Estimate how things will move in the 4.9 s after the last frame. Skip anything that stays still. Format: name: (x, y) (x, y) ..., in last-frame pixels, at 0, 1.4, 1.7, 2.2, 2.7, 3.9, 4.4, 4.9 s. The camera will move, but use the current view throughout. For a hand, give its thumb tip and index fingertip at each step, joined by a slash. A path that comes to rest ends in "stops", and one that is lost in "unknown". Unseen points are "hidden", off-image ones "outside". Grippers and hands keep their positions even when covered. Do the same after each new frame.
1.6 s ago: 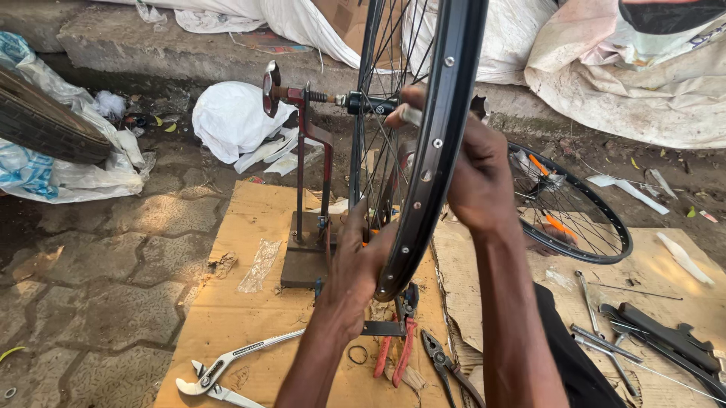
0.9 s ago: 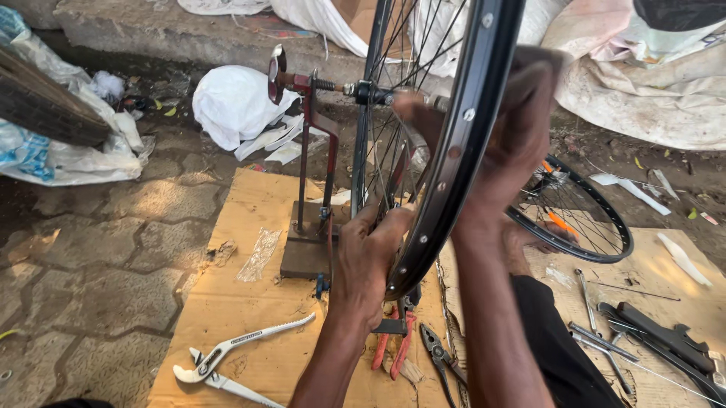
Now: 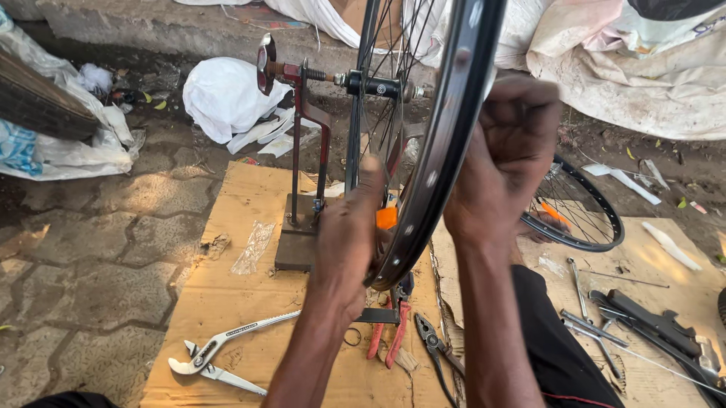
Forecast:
round silver spoke wrench: hidden hidden hidden (421, 83) hidden hidden (420, 123) (421, 125)
left hand: (369, 176)/(373, 208) (386, 188)/(399, 213) (369, 176)/(379, 189) (386, 201)/(365, 199) (383, 197)/(369, 192) (391, 196)/(364, 197) (392, 198)/(394, 223) (388, 194)/(398, 222)
right hand: (456, 106)/(485, 96) (436, 135)/(470, 125) (428, 117)/(465, 118) (446, 99)/(431, 76) (405, 105)/(459, 88) (440, 117)/(449, 75) (482, 81)/(442, 93) (469, 93)/(448, 93)

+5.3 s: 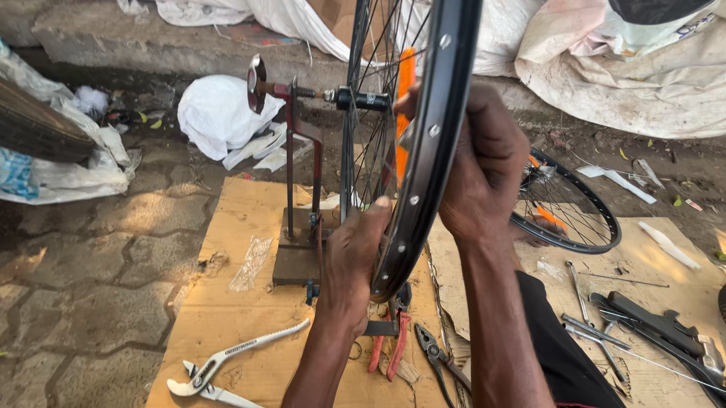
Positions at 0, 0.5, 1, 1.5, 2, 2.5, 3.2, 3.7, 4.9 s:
round silver spoke wrench: (406, 136) (412, 105) (410, 112) (409, 119) (414, 126) hidden hidden hidden (409, 115)
left hand: (382, 210)/(390, 239) (379, 201)/(394, 228) (383, 206)/(389, 240) (379, 204)/(391, 236) (384, 208)/(390, 240) (369, 200)/(386, 218) (392, 224)/(367, 216) (390, 221)/(397, 234) (391, 214)/(350, 214)
right hand: (439, 117)/(427, 106) (433, 149)/(445, 148) (433, 153)/(423, 110) (385, 129)/(413, 107) (426, 154)/(403, 123) (433, 95)/(452, 93) (434, 91)/(417, 86) (410, 158)/(431, 97) (420, 142)/(420, 127)

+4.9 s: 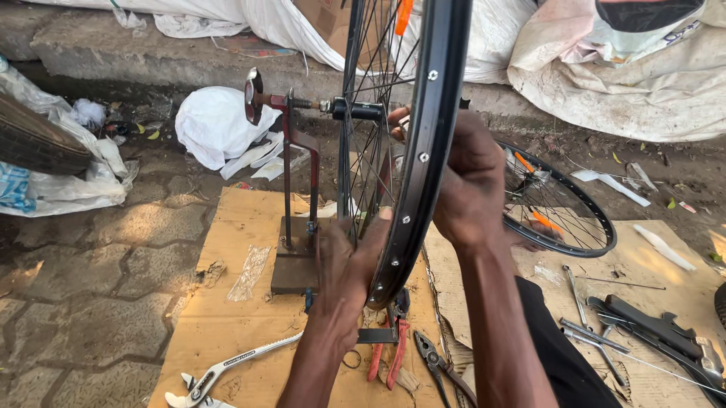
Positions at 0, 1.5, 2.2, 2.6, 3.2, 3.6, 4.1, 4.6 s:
black bicycle wheel with orange reflector: (399, 134) (398, 138) (389, 189) (380, 212) (385, 226) (380, 265) (389, 252) (397, 245)
round silver spoke wrench: (404, 122) hidden (402, 315) (402, 309) stops
left hand: (389, 219)/(348, 219) (346, 192)/(336, 213) (322, 234)/(347, 262) (317, 235)/(342, 232) (397, 248)/(369, 245) (383, 241)/(401, 222) (394, 222)/(409, 197) (421, 203)/(420, 180)
right hand: (415, 148)/(415, 134) (432, 154)/(448, 153) (387, 334)/(400, 325) (386, 327)/(399, 315) stops

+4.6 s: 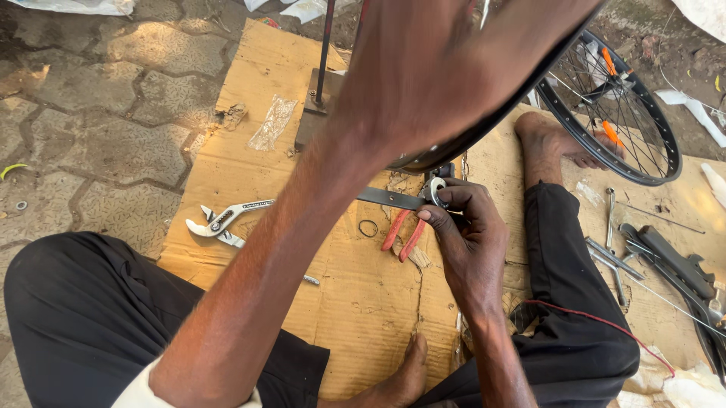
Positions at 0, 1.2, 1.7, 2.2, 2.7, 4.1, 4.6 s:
black bicycle wheel with orange reflector: (488, 96) (528, 31) outside outside outside outside outside
round silver spoke wrench: (438, 193) (437, 193) (435, 195) (474, 177) (471, 144) hidden outside
left hand: (549, 33)/outside (544, 4)/(524, 4) (490, 110)/(446, 119) (395, 139)/(398, 116) (386, 179)/(385, 167) (435, 142)/(445, 107) (423, 150)/(431, 123)
right hand: (421, 210)/(433, 200) (423, 211)/(431, 201) (420, 213)/(430, 203) (455, 197)/(489, 164) (455, 170)/(493, 122) outside outside

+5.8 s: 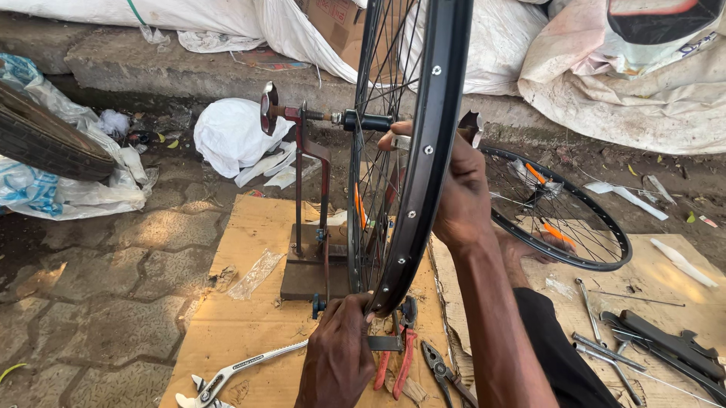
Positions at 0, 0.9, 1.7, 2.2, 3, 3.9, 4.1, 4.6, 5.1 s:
black bicycle wheel with orange reflector: (406, 142) (406, 148) (401, 150) (401, 153) (397, 166) (393, 201) (385, 208) (390, 215) (372, 219)
round silver spoke wrench: (402, 143) (416, 100) (401, 145) (406, 128) hidden (401, 333) (404, 330) stops
left hand: (358, 327)/(368, 300) (359, 326)/(367, 298) (385, 283)/(378, 235) (385, 283)/(381, 247) (381, 283)/(362, 237) (287, 225)/(324, 222) (350, 240)/(355, 248) (412, 239)/(372, 254) (434, 220)/(420, 230)
right hand: (422, 142)/(408, 124) (393, 105)/(442, 126) (456, 136)/(407, 128) (397, 133)/(437, 163) (419, 179)/(441, 177) (393, 351)/(402, 341) (394, 345)/(402, 333) stops

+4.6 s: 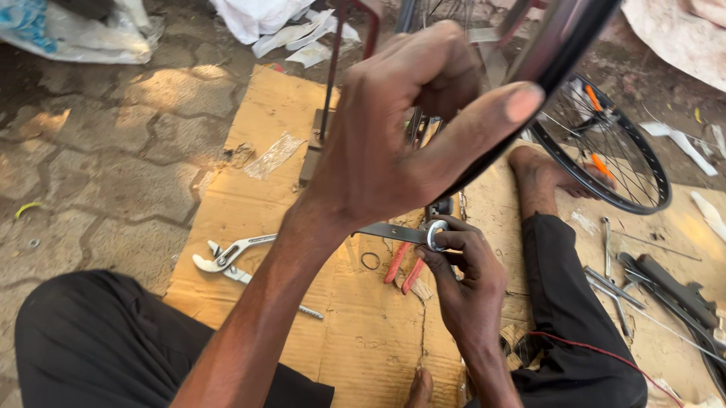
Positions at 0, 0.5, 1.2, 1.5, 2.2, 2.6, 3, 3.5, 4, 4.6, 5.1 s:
black bicycle wheel with orange reflector: (499, 74) (465, 81) (469, 85) (457, 85) (482, 84) (479, 81) (473, 73) (481, 83) (488, 82) (485, 77) (489, 61)
left hand: (531, 106)/(450, 131) (581, 78)/(519, 110) (393, 116)/(390, 154) (476, 146)/(440, 144) (368, 190)/(363, 190) (426, 107)/(431, 70) (513, 106)/(512, 92) (457, 115)/(460, 53) (404, 118)/(402, 187) (387, 70)/(436, 92) (544, 72)/outside

